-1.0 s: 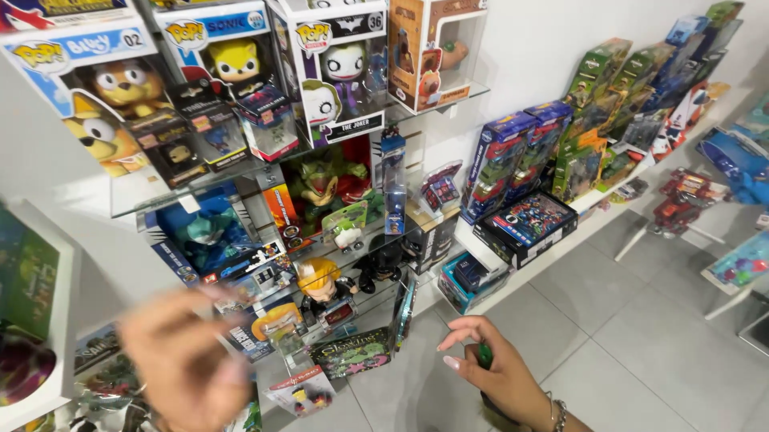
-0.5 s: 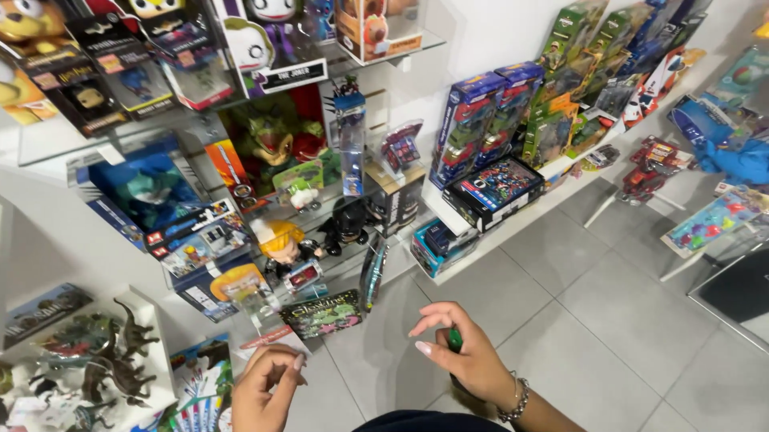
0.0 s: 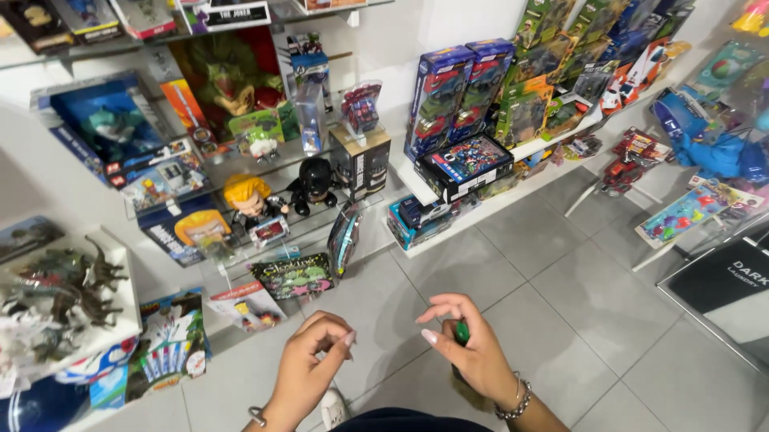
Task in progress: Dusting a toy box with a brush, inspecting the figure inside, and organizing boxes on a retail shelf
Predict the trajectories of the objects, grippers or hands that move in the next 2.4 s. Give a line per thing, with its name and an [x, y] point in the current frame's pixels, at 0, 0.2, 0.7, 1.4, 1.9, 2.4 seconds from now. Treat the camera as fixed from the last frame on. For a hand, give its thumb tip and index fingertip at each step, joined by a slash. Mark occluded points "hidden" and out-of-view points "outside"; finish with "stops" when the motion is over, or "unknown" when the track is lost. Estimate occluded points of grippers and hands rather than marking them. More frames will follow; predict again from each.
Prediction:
green-handled dusting brush: [464, 358] [475, 381] [412, 389] [340, 340] [298, 272] [289, 256]
left hand: [349, 337]/[348, 348] [345, 386]/[345, 397] [254, 421]/outside [189, 339]/[193, 342] [153, 214]/[92, 208] [157, 200]/[114, 194]
right hand: [427, 334]/[430, 305] [435, 351]/[436, 322] [366, 368]/[366, 340] [299, 318]/[299, 295] [248, 246]/[253, 226] [232, 229]/[238, 210]

